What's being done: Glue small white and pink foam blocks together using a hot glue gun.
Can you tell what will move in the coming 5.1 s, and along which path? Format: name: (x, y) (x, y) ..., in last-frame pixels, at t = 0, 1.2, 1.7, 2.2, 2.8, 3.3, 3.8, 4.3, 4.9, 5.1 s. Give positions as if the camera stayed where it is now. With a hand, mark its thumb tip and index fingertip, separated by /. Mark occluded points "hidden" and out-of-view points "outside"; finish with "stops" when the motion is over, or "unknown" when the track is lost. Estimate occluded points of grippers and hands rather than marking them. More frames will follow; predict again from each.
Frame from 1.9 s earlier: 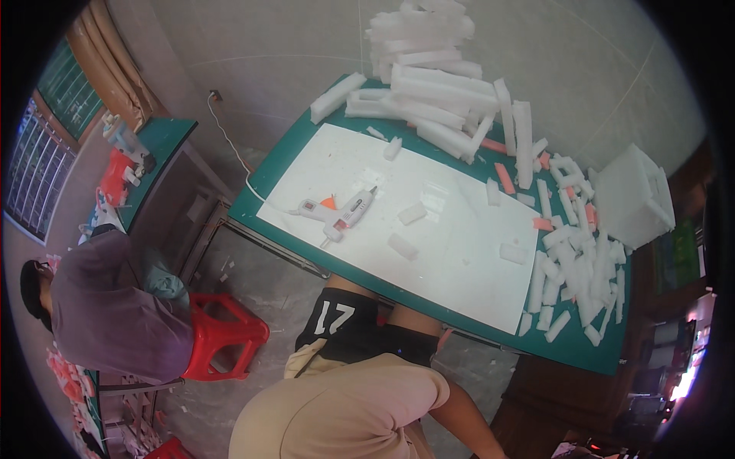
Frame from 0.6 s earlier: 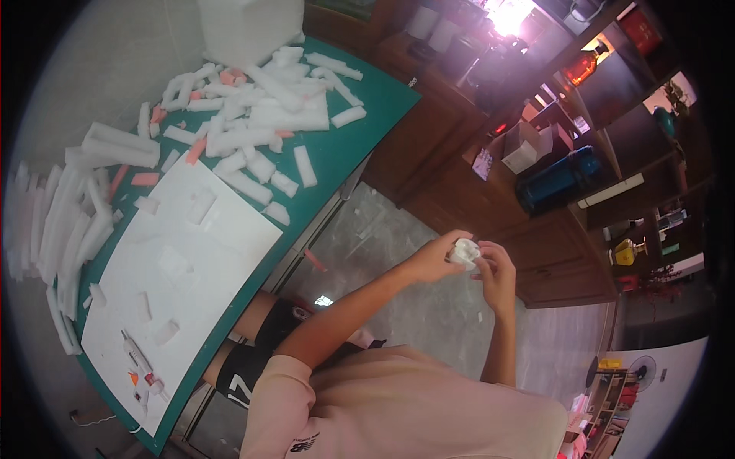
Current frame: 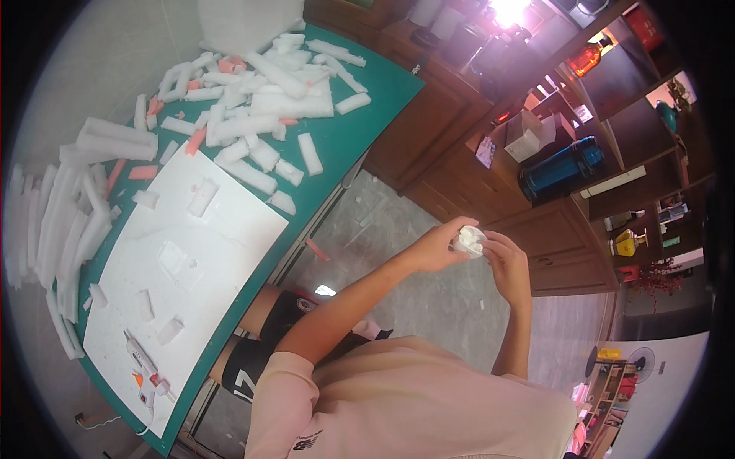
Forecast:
white hot glue gun: (147, 367) (147, 367) (147, 367) (147, 367) (147, 367) (150, 370) (149, 367) (135, 358) stops
small white foam block: (170, 332) (170, 332) (170, 332) (170, 332) (170, 332) (180, 300) (186, 290) stops
left hand: (467, 257)/(476, 223) (279, 351)/(275, 332) (233, 362)/(228, 349) (189, 372)/(184, 363) (178, 407)/(172, 403) (165, 406)/(149, 396) (164, 397)/(146, 375) (157, 389)/(134, 368) stops

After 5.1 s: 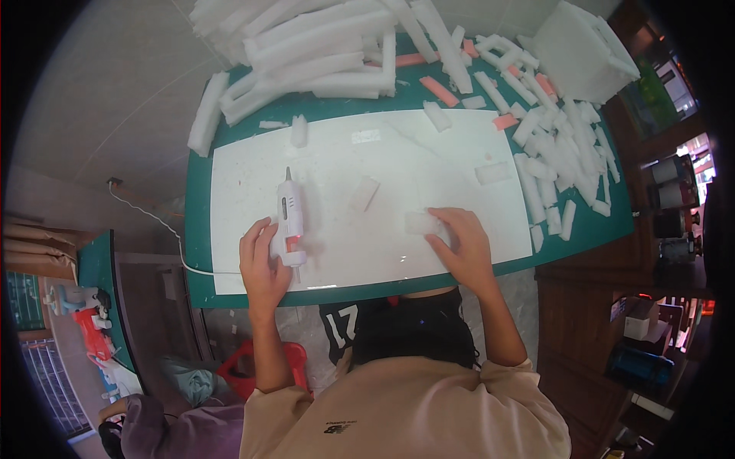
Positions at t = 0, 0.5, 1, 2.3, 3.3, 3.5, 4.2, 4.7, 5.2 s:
white hot glue gun: (291, 221) (285, 219) (274, 221) (278, 222) (280, 219) (281, 222) (290, 229) (297, 231) (296, 230)
small white foam block: (421, 223) (435, 228) (416, 224) (415, 225) (415, 224) (415, 226) (417, 221) (380, 206) hidden
left hand: (279, 254)/(273, 226) (280, 248)/(268, 226) (267, 242)/(258, 221) (270, 241)/(259, 223) (270, 248)/(262, 225) (272, 247)/(264, 226) (291, 249)/(275, 229) (294, 249)/(278, 231) (288, 253)/(279, 230)
right hand: (433, 237)/(435, 213) (428, 238)/(430, 214) (420, 239)/(423, 216) (419, 239)/(421, 215) (420, 241)/(422, 213) (421, 240)/(422, 213) (427, 233)/(425, 207) (405, 213)/(390, 186) (396, 217)/(359, 192)

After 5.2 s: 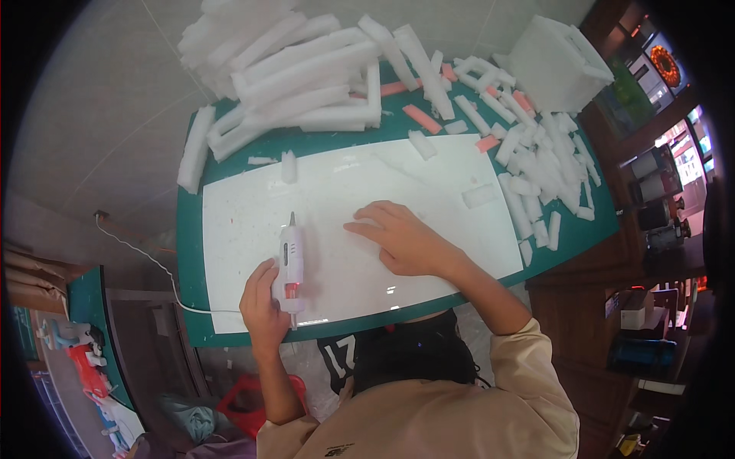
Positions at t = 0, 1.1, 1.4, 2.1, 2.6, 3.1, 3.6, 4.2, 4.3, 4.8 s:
white hot glue gun: (291, 266) (288, 262) (282, 258) (293, 254) (285, 246) (279, 247) (292, 263) stops
left hand: (284, 289)/(274, 268) (280, 283)/(266, 265) (278, 279)/(263, 264) (277, 287)/(271, 263) (256, 275)/(256, 254) (250, 270)/(246, 250) (429, 429)/(433, 426) (423, 387)/(422, 387) (430, 400)/(431, 400) (337, 350)/(337, 345)
right hand: (389, 247)/(351, 226) (477, 257)/(474, 246) (475, 255)/(472, 245) (478, 251)/(474, 241) (470, 247)/(466, 237) (464, 246)/(462, 235) (485, 246)/(479, 236) (488, 244)/(482, 235) (484, 245)/(479, 235) (492, 245)/(488, 233)

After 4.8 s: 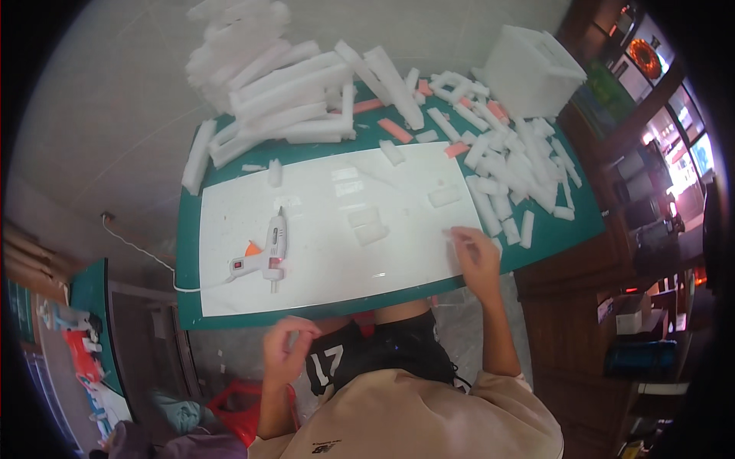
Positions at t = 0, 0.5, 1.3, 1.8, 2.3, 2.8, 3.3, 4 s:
long white foam strip: (535, 149) (535, 149) (535, 149) (535, 149) (535, 149) (538, 155) (545, 155) (566, 163)
left hand: (310, 333)/(310, 328) (243, 281)/(242, 250) stops
right hand: (463, 244)/(458, 231) (373, 248)/(364, 205) (519, 190)/(524, 170) (505, 215)/(510, 201) (540, 183)/(553, 166) (545, 195)/(556, 180) (527, 191)/(544, 170) (555, 190)/(564, 179)

